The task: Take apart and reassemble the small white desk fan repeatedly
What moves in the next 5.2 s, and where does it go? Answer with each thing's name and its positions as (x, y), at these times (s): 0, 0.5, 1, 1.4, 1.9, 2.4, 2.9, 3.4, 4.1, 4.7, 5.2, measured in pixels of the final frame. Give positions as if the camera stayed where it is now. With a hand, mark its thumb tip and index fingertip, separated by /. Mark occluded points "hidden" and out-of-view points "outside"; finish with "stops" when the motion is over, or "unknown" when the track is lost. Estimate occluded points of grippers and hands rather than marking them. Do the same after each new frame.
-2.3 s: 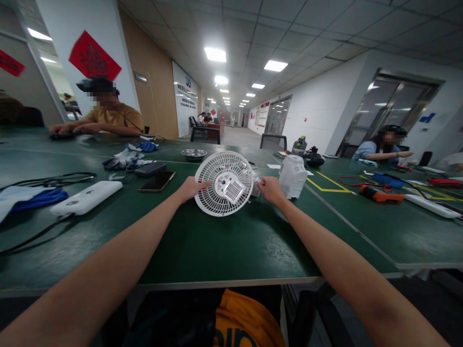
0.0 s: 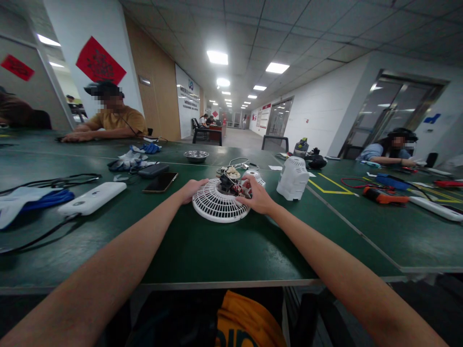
white fan grille with motor: (221, 199) (222, 199) (224, 199) (223, 199) (223, 200) (222, 199) (224, 199) (224, 200) (224, 201) (222, 206) (223, 208)
small white vented motor cover: (252, 178) (252, 181) (252, 181) (252, 180) (252, 179) (251, 178) (257, 173) (254, 173) (239, 172) (226, 184) (228, 187)
left hand: (210, 181)/(210, 185) (211, 180)/(209, 187) (210, 180)/(207, 186) (208, 180)/(205, 187) (208, 180)/(205, 187) (208, 180)/(205, 186) (210, 180)/(206, 185) (207, 179)/(207, 183) (221, 189)/(225, 174) (215, 184)/(223, 171) (227, 195)/(224, 184)
right hand: (238, 197)/(241, 180) (256, 192)/(263, 174) (251, 192)/(259, 176) (249, 190)/(256, 173) (251, 188)/(257, 173) (253, 187)/(258, 173) (259, 182)/(266, 170) (262, 174)/(267, 172) (252, 177)/(255, 166) (239, 194)/(243, 166) (241, 197)/(242, 167)

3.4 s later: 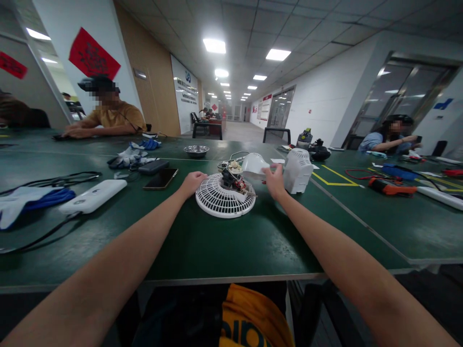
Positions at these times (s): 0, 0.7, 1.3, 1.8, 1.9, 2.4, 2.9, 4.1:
small white vented motor cover: (255, 166) (243, 163) (233, 175) stops
left hand: (208, 174)/(208, 178) (222, 184)/(225, 168) (216, 179)/(224, 165) (229, 189)/(225, 179) stops
right hand: (264, 168)/(269, 165) (254, 170)/(256, 159) (241, 189)/(244, 159) (243, 192)/(243, 160) (242, 192)/(243, 160) (240, 190)/(244, 158) stops

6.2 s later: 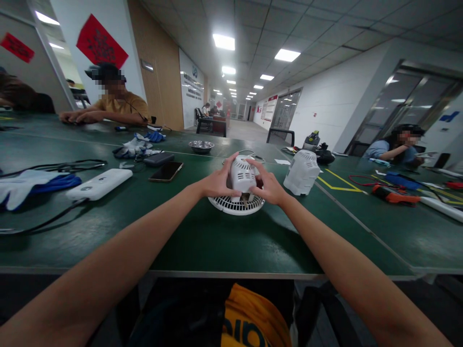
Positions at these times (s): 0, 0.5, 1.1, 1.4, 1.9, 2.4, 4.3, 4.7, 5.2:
white fan grille with motor: (236, 200) (236, 200) (236, 199) (236, 199) (238, 195) (236, 181) (242, 178) (236, 176) (230, 174)
small white vented motor cover: (242, 175) (242, 176) (242, 175) (243, 175) (247, 172) (253, 164) (272, 171) (274, 176) (274, 179)
left hand: (238, 194)/(237, 153) (236, 193)/(241, 157) (236, 193)/(242, 159) (238, 193)/(240, 156) (236, 180)/(233, 163) (209, 150)/(217, 161) (228, 163)/(223, 166) (222, 165)/(217, 167) (217, 165)/(213, 167)
right hand: (251, 189)/(248, 161) (252, 193)/(246, 162) (253, 193)/(248, 163) (247, 190)/(249, 161) (250, 187)/(257, 156) (254, 176)/(266, 155) (266, 171)/(278, 163) (272, 180)/(282, 169) (294, 166)/(306, 154)

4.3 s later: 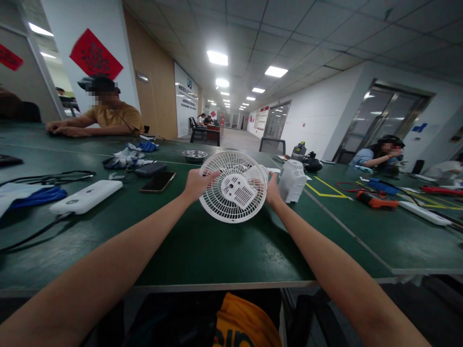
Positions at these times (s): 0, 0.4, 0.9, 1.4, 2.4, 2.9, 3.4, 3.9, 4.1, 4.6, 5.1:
white fan grille with motor: (233, 187) (227, 185) (221, 183) (221, 181) (220, 187) (221, 182) stops
large white fan base housing: (292, 180) (292, 180) (293, 178) (289, 176) (281, 171) (277, 169) (281, 171) (284, 172) (285, 172) (288, 174) (291, 175)
left hand: (219, 173)/(215, 176) (214, 175)/(209, 177) (209, 175)/(205, 177) (210, 176)/(207, 178) (209, 177)/(205, 179) (209, 172)/(206, 177) stops
right hand: (256, 180)/(268, 172) (262, 188)/(272, 177) (282, 175)/(292, 163) (281, 187)/(301, 177) unknown

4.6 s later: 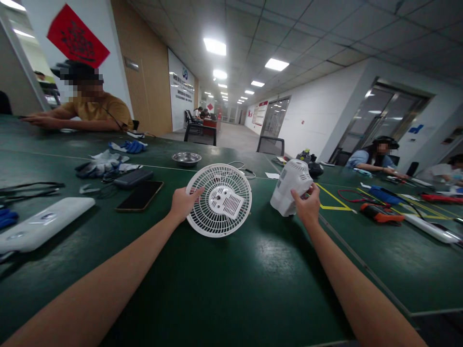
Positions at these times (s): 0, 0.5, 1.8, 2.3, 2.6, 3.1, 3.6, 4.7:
white fan grille with motor: (218, 200) (219, 199) (219, 199) (220, 200) (223, 200) (214, 222) stops
small white vented motor cover: (258, 197) (258, 197) (258, 197) (258, 197) (258, 197) (258, 197) (250, 194) (238, 190)
left hand: (204, 189)/(201, 191) (204, 189)/(202, 192) (204, 189)/(201, 191) (202, 185)/(201, 188) (187, 178)/(197, 186) (202, 192)/(200, 196) (205, 195)/(202, 196) (208, 187)/(218, 188)
right hand: (293, 191)/(311, 181) (299, 191)/(316, 180) (251, 205)/(261, 196) (247, 198)/(230, 206) (246, 201)/(241, 200) (234, 223)/(239, 206) (250, 203)/(258, 189) (250, 203)/(253, 193)

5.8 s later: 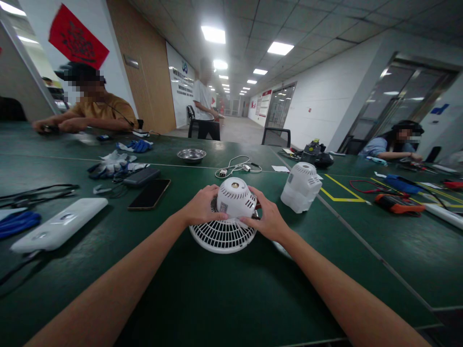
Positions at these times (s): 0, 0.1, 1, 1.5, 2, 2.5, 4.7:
white fan grille with motor: (224, 229) (223, 230) (223, 229) (227, 225) (229, 230) (230, 231) (235, 204)
left hand: (227, 216)/(229, 194) (227, 216)/(229, 195) (228, 214)/(228, 196) (225, 206)/(229, 189) (234, 223)/(230, 176) (233, 224)/(233, 182) (220, 193)/(216, 195)

